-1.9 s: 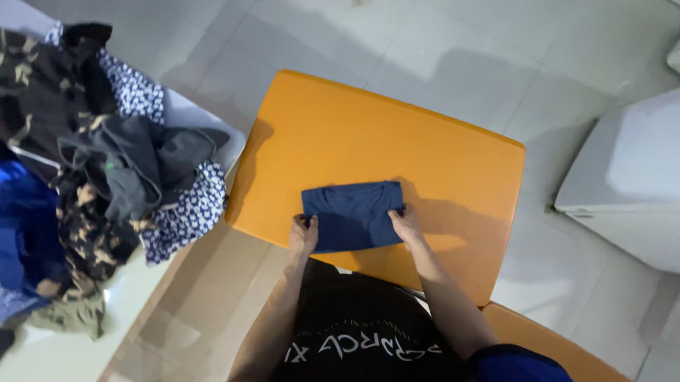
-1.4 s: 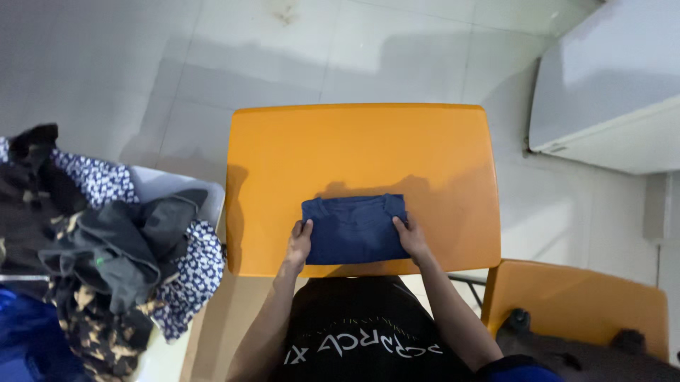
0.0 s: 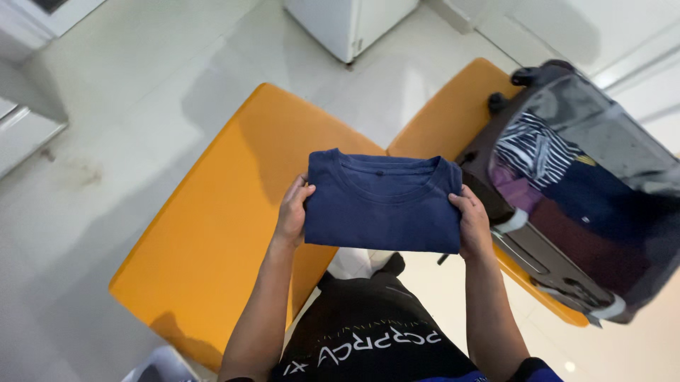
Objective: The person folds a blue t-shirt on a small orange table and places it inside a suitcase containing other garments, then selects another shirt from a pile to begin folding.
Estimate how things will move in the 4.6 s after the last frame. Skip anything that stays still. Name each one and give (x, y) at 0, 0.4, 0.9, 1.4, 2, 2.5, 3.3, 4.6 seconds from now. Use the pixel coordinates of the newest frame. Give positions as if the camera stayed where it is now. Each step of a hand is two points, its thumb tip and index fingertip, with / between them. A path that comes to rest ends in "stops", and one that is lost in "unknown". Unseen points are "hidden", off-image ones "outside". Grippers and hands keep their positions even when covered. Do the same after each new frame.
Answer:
folded navy t-shirt: (382, 203) (472, 203) (555, 184) (589, 165) (599, 127) (565, 136) (541, 153) (605, 120)
left hand: (310, 187)/(321, 174) (410, 169)/(421, 164) (505, 136)/(511, 132) (549, 109)/(562, 114) (592, 70)/(594, 79) (570, 99)/(565, 107) (553, 119)/(563, 119) (580, 65)/(578, 87)
right hand: (452, 196)/(443, 186) (540, 215)/(534, 208) (622, 208)/(614, 201) (661, 198)/(648, 187) (612, 169)/(605, 165) (568, 171)/(573, 188) (570, 123)/(581, 96) (664, 129)/(659, 139)

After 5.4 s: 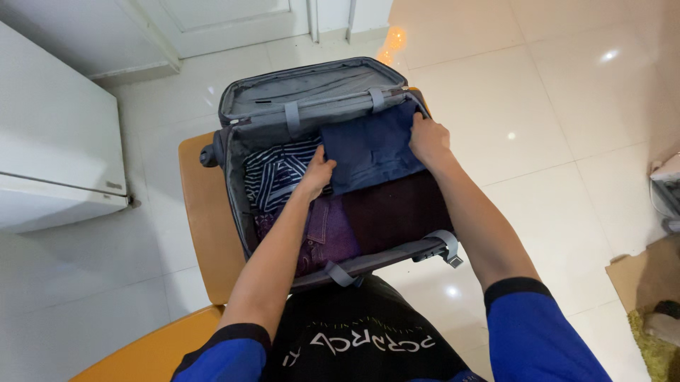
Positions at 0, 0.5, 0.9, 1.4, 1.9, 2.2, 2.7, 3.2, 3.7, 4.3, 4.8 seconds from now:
folded navy t-shirt: (372, 149) (368, 143) (367, 140) (377, 146) (377, 149) (381, 156) (361, 166) (366, 161) stops
left hand: (335, 165)/(335, 149) (333, 166)/(331, 149) (336, 159)/(328, 138) (326, 141)/(316, 137) (326, 145)/(318, 151) (380, 159)/(380, 149) (400, 164)/(394, 132) (409, 183)/(398, 160) (424, 204)/(416, 177) (340, 182)/(334, 181) (275, 258)/(271, 249)
right hand: (414, 129)/(419, 123) (415, 122)/(416, 120) (414, 124)/(417, 118) (412, 180)/(415, 165) (409, 193)/(410, 177) (441, 186)/(446, 171) (424, 200)/(442, 176) (442, 201)/(440, 189) (447, 201)/(445, 190) (453, 201)/(451, 190) (383, 236)/(378, 228)

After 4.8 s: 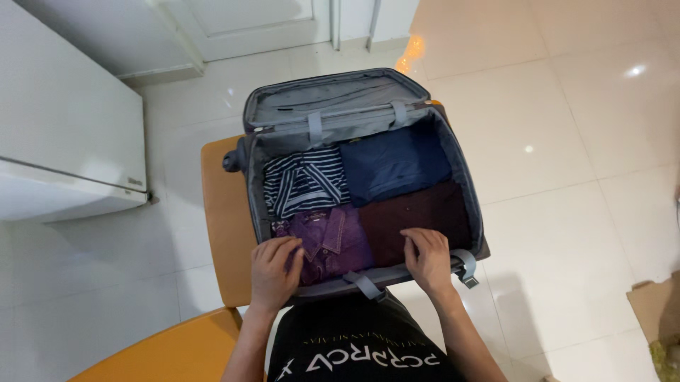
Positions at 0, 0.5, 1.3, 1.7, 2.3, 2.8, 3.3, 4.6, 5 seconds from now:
left hand: (301, 250)/(298, 241) (316, 250)/(313, 239) (320, 246)/(319, 238) (322, 255)/(317, 256) (334, 374)/(330, 370) outside outside outside outside
right hand: (408, 240)/(404, 232) (403, 242)/(400, 237) (393, 249)/(386, 234) (407, 254)/(397, 244) (381, 302)/(370, 301) outside outside outside outside

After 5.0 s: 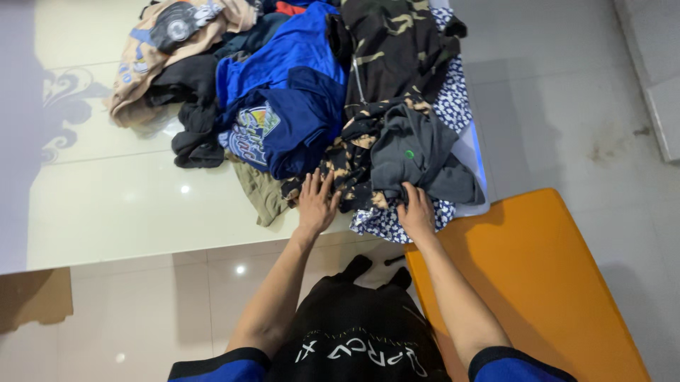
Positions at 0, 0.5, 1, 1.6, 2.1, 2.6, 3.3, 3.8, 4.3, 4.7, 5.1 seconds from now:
dark grey garment with green logo: (414, 157) (420, 156) (436, 175) (460, 169) (422, 157) (445, 88) (427, 86) stops
blue t-shirt with colourful graphic print: (280, 125) (280, 125) (280, 125) (280, 125) (280, 125) (285, 124) (282, 119) (304, 147) (364, 178) (410, 199) (466, 232)
left hand: (339, 193)/(330, 171) (347, 187)/(339, 171) (388, 172)/(383, 138) (423, 176)/(428, 164) (405, 151)/(413, 136) (311, 145)/(311, 130) (302, 141)/(301, 142) (370, 205)/(365, 181) (309, 179)/(305, 160) (335, 161)/(343, 160) (402, 200)/(431, 164)
right hand: (400, 203)/(405, 181) (433, 190)/(432, 182) (494, 182)/(490, 173) (527, 166)/(524, 155) (420, 174)/(459, 135) (475, 89)/(497, 41) (385, 161)/(385, 146) (373, 180)/(374, 164) (466, 188)/(442, 186) (520, 225)/(503, 216) (552, 290)/(541, 278)

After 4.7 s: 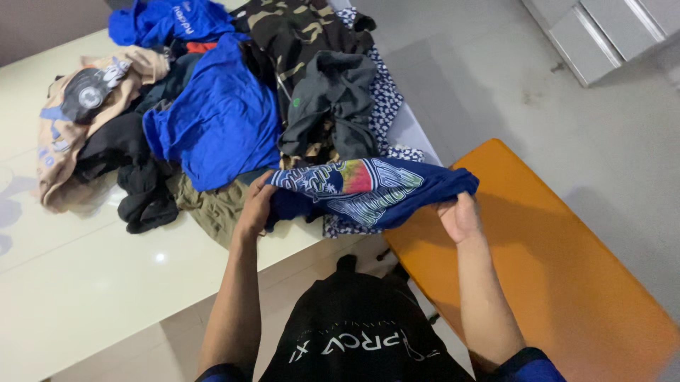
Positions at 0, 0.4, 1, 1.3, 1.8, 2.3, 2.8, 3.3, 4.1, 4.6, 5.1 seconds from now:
blue t-shirt with colourful graphic print: (356, 191) (419, 203) (479, 268) (493, 287) (585, 289) (529, 274) (572, 292) (610, 307) (620, 304) (601, 280) (621, 278)
left hand: (276, 182)/(284, 178) (342, 195)/(357, 154) (439, 224)/(445, 204) (442, 231)/(454, 213) (494, 208)/(520, 206) (450, 285)/(456, 280) (526, 355)/(528, 326) (577, 340)/(611, 327) (601, 298)/(613, 256) (563, 313)/(574, 292) (594, 273)/(595, 269)
right hand: (458, 179)/(441, 177) (510, 226)/(497, 219) (560, 316)/(555, 310) (583, 356)/(580, 342) outside (540, 349)/(540, 351) (555, 350)/(550, 358) (581, 364)/(582, 367) (623, 376)/outside (636, 342)/(647, 351) (642, 339)/(656, 335)

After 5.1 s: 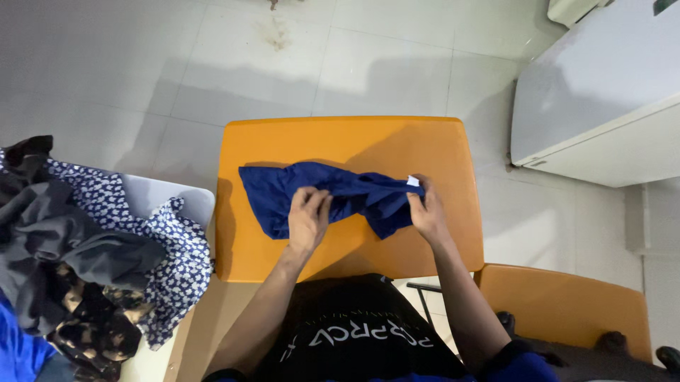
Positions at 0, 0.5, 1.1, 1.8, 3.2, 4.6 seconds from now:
blue t-shirt with colourful graphic print: (329, 196) (330, 196) (345, 191) (414, 184) (391, 88) (378, 165)
left hand: (331, 198)/(328, 195) (323, 163)/(309, 153) (337, 216)/(328, 179) (406, 173)/(416, 181) (275, 69)/(264, 31) (276, 208)/(270, 213)
right hand: (409, 192)/(413, 179) (392, 209)/(402, 188) (412, 182)/(415, 165) (411, 231)/(412, 216) (515, 114)/(523, 104) (494, 208)/(490, 198)

